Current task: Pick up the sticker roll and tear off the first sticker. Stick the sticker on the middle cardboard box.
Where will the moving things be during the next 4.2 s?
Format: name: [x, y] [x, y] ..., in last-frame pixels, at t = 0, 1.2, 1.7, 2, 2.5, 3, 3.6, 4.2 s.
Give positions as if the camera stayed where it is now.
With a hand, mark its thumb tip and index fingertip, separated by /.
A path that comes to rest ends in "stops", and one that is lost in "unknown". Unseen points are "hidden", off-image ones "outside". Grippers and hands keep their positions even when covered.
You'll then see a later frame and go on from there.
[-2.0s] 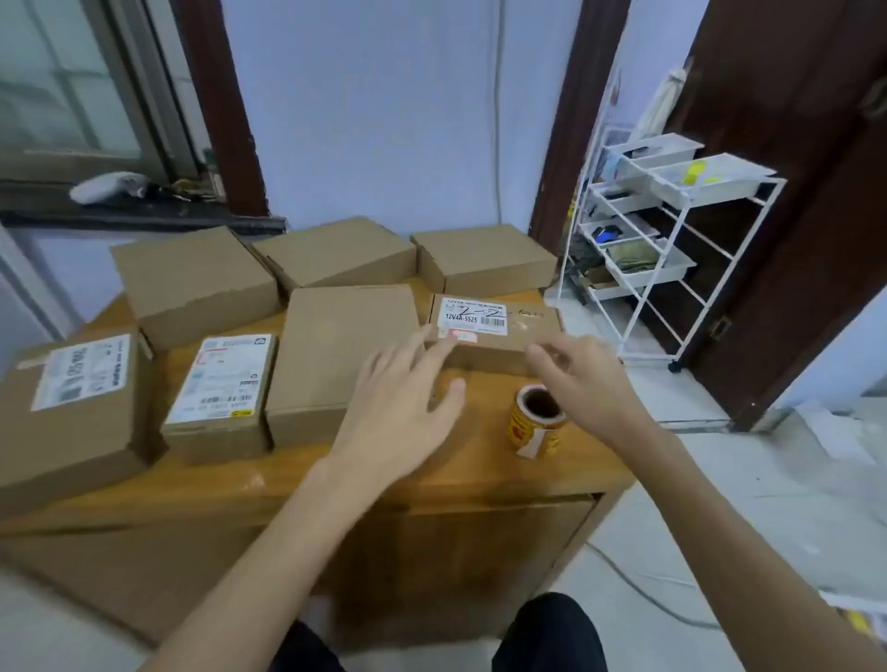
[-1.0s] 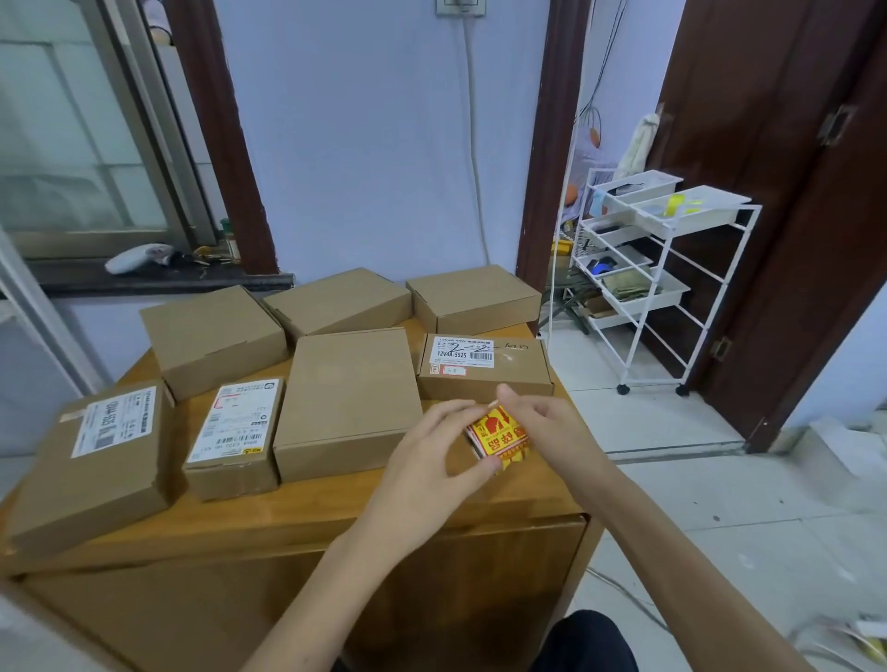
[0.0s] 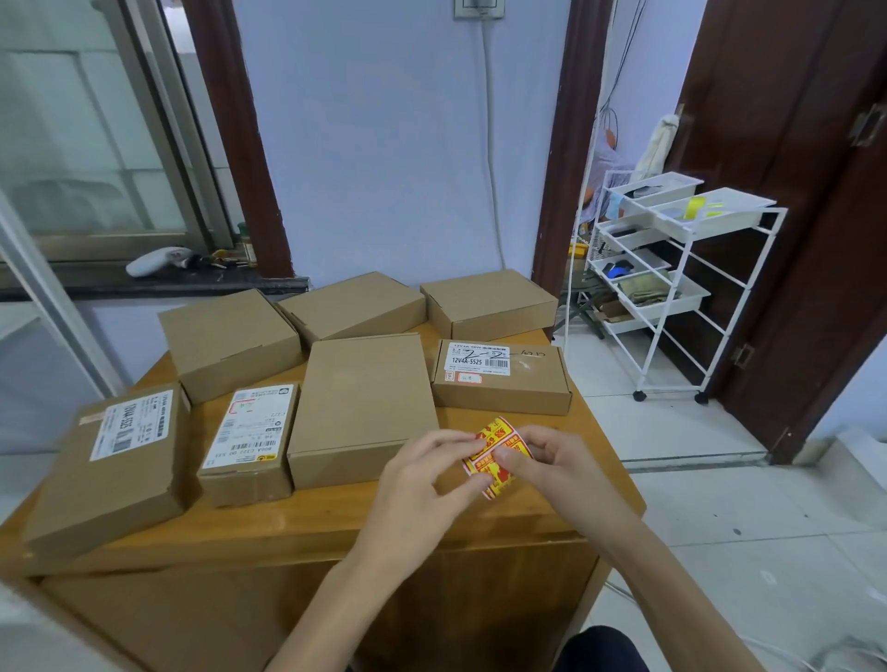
roll of yellow and red stickers: [496, 456] [484, 459] [473, 453] [459, 445] [448, 434] [442, 435] [442, 429] [434, 430]
yellow fragile sticker: hidden hidden [440, 406] [413, 394] [368, 389] [368, 405] [367, 405] [358, 407]
left hand: [487, 476]/[486, 438] [458, 449]/[468, 439] [410, 414]/[422, 412] [384, 404]/[397, 406] [350, 397]/[353, 390] [357, 409]/[359, 409] [374, 416]/[378, 397] [430, 447]/[423, 394]
right hand: [496, 449]/[481, 447] [480, 450]/[467, 446] [473, 441]/[463, 439] [463, 436]/[450, 434] [450, 426]/[439, 425] [447, 424]/[435, 428] [447, 419]/[435, 425] [436, 413]/[424, 418]

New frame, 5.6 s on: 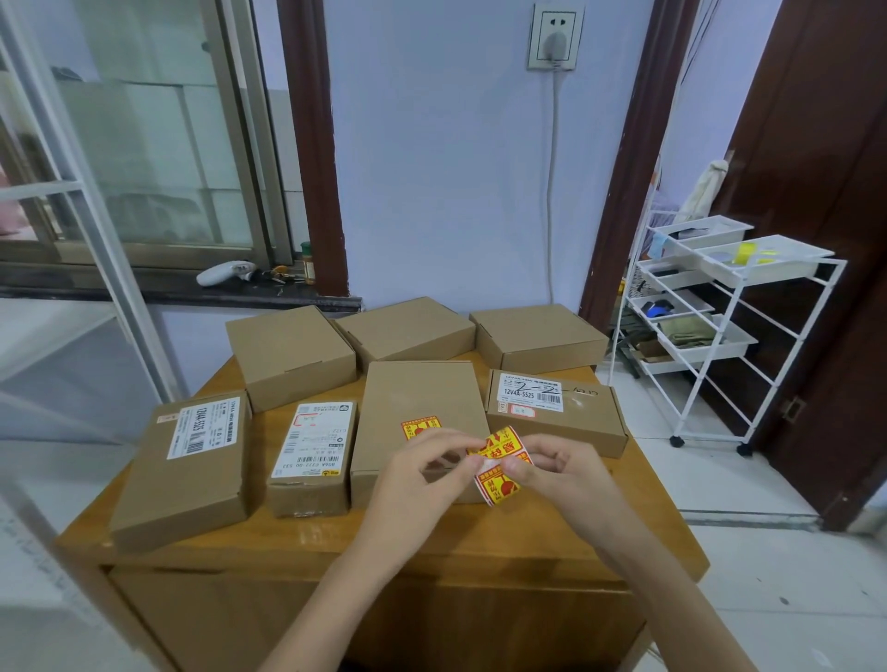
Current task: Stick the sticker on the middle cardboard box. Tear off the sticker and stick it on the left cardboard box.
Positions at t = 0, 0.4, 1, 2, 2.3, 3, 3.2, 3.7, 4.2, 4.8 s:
roll of yellow and red stickers: [500, 466] [490, 462] [461, 469] [436, 467] [441, 469] [461, 454] [464, 458] [469, 455] [464, 459] [473, 460]
yellow fragile sticker: hidden hidden [442, 426] [324, 437] stops
left hand: [481, 457]/[489, 443] [478, 466]/[485, 450] [415, 430]/[423, 432] [313, 449]/[314, 447] [314, 447]/[317, 448] [469, 485]/[463, 420] [463, 466]/[458, 422] [461, 474]/[461, 434] [454, 465]/[453, 439] [459, 466]/[464, 447]
right hand: [504, 462]/[494, 452] [493, 453]/[482, 444] [466, 469]/[455, 451] [439, 463]/[432, 448] [444, 465]/[435, 451] [466, 440]/[454, 448] [467, 456]/[454, 445] stops

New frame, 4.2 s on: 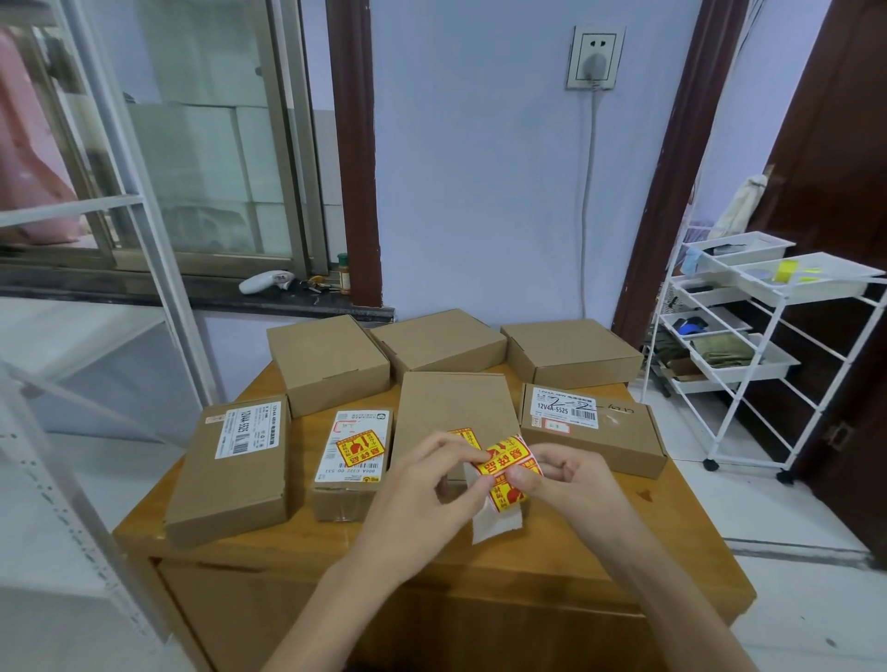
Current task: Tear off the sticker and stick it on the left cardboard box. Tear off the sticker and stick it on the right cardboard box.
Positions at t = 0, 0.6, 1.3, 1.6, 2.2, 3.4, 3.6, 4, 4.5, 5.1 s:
roll of yellow and red stickers: [506, 472] [515, 474] [488, 485] [459, 484] [386, 479] [395, 477] [394, 477] [413, 479] [506, 480] [601, 489]
yellow fragile sticker: hidden hidden [476, 452] [436, 436] [339, 422] [250, 463] stops
left hand: [496, 478]/[495, 452] [501, 479]/[505, 460] [449, 449]/[459, 449] [402, 447]/[413, 448] [298, 442]/[316, 450] [235, 482]/[236, 478] [236, 483]/[241, 475] [374, 484]/[364, 428] [502, 488]/[487, 427] [598, 508]/[599, 472]
right hand: [507, 465]/[495, 457] [514, 466]/[501, 459] [488, 479]/[478, 468] [455, 472]/[449, 461] [389, 475]/[384, 464] [393, 466]/[389, 453] [394, 466]/[394, 455] [414, 457]/[404, 463] [513, 480]/[495, 470] [610, 483]/[588, 477]

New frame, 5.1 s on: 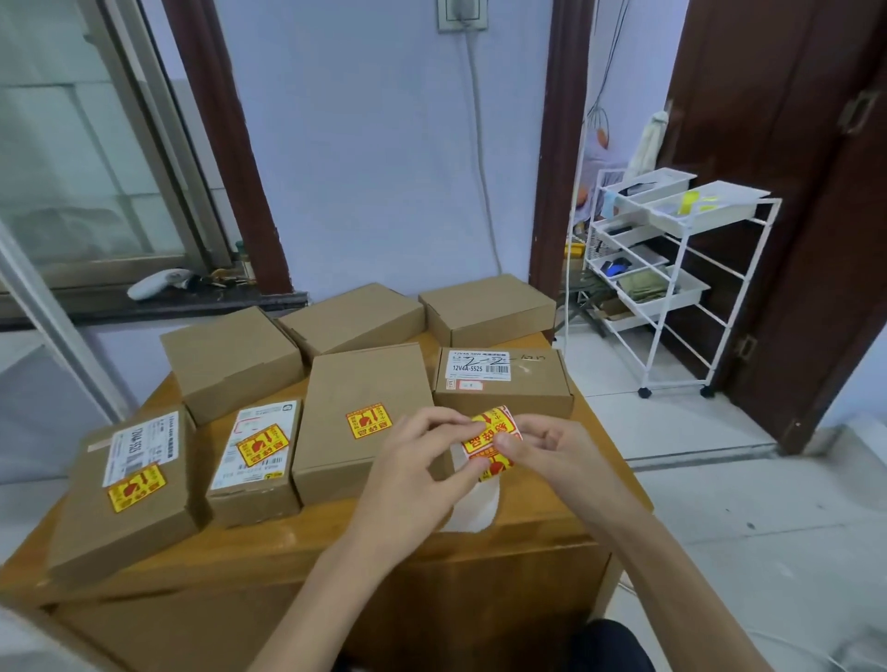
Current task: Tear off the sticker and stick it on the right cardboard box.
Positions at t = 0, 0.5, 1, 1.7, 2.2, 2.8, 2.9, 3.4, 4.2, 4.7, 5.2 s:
roll of yellow and red stickers: [491, 441] [492, 441] [501, 438] [523, 416] [518, 416] [522, 415] [521, 415] [517, 403] [516, 407] stops
yellow fragile sticker: hidden hidden [485, 399] [486, 358] [483, 366] [482, 371] stops
left hand: [487, 460]/[488, 424] [484, 435]/[483, 428] [464, 401]/[470, 401] [476, 350]/[478, 350] [475, 365]/[475, 354] [479, 378]/[474, 374] [476, 380]/[475, 375] [531, 421]/[529, 370] [512, 423]/[514, 379] [498, 424]/[497, 394] [500, 428]/[502, 388]
right hand: [497, 434]/[479, 431] [495, 435]/[480, 432] [505, 426]/[492, 426] [528, 402]/[516, 404] [521, 406]/[514, 405] [525, 404]/[515, 405] [524, 402]/[515, 406] [523, 374]/[509, 401] [521, 416]/[507, 397] [515, 410]/[501, 396] [514, 408]/[501, 396]

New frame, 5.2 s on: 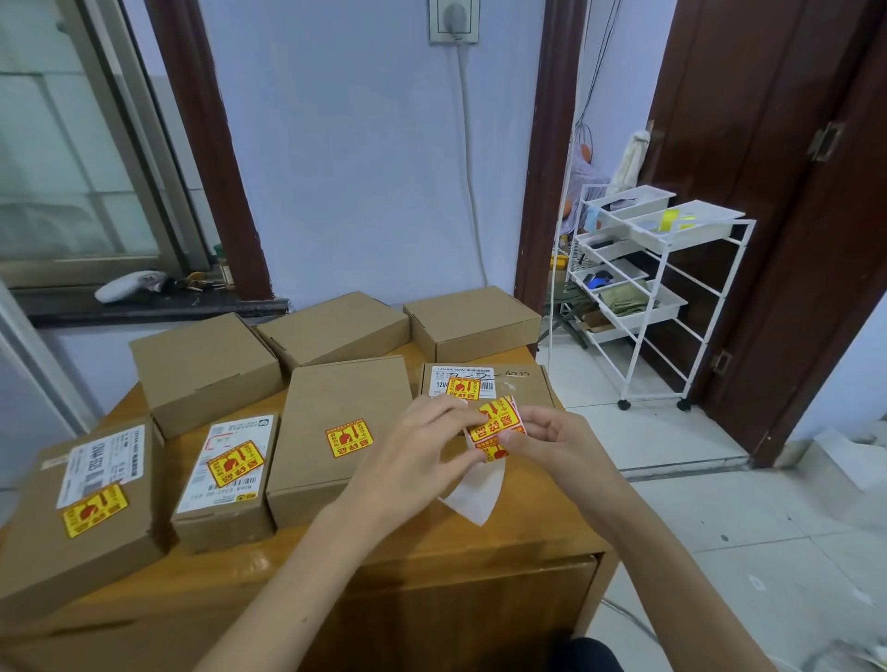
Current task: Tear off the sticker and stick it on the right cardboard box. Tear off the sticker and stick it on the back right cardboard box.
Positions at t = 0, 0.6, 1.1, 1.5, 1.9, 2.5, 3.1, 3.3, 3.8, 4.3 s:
roll of yellow and red stickers: [495, 427] [500, 429] [501, 433] [502, 415] [500, 383] [497, 354] [493, 352] [494, 353] [496, 367] [475, 392]
yellow fragile sticker: hidden hidden [500, 411] [487, 380] [474, 336] [458, 303] [455, 323] stops
left hand: [486, 451]/[487, 409] [483, 453]/[484, 427] [479, 420]/[483, 414] [461, 379]/[469, 381] [445, 340]/[456, 344] [445, 302]/[449, 305] [444, 320]/[445, 323] [462, 325]/[453, 330] [489, 346]/[494, 326] [460, 386]/[466, 356]
right hand: [500, 431]/[487, 417] [504, 429]/[491, 416] [502, 428]/[489, 413] [504, 415]/[493, 399] [503, 382]/[494, 371] [499, 353]/[492, 347] [496, 349]/[489, 341] [497, 351]/[490, 344] [498, 349]/[491, 366] [478, 390]/[465, 383]

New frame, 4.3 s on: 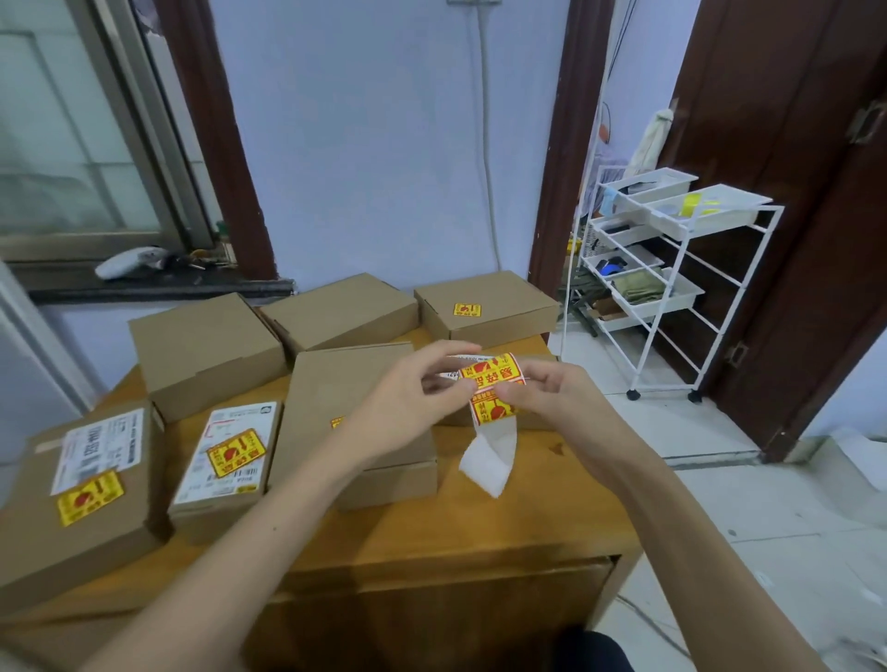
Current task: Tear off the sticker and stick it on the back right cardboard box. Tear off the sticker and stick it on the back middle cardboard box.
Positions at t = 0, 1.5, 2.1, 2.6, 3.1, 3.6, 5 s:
roll of yellow and red stickers: [492, 387] [485, 400] [463, 377] [417, 368] [377, 352] [375, 353] [428, 382]
yellow fragile sticker: hidden [471, 371] [415, 318] [346, 310] [321, 302] [331, 318] [310, 324]
left hand: [476, 379]/[483, 346] [448, 360]/[462, 364] [387, 331]/[398, 330] [327, 316]/[332, 313] [316, 305]/[318, 307] [333, 325]/[328, 329] [416, 393]/[422, 355]
right hand: [495, 384]/[481, 376] [488, 386]/[474, 381] [467, 367]/[456, 369] [417, 356]/[410, 359] [377, 343]/[371, 349] [376, 346]/[369, 345] [436, 371]/[421, 373]

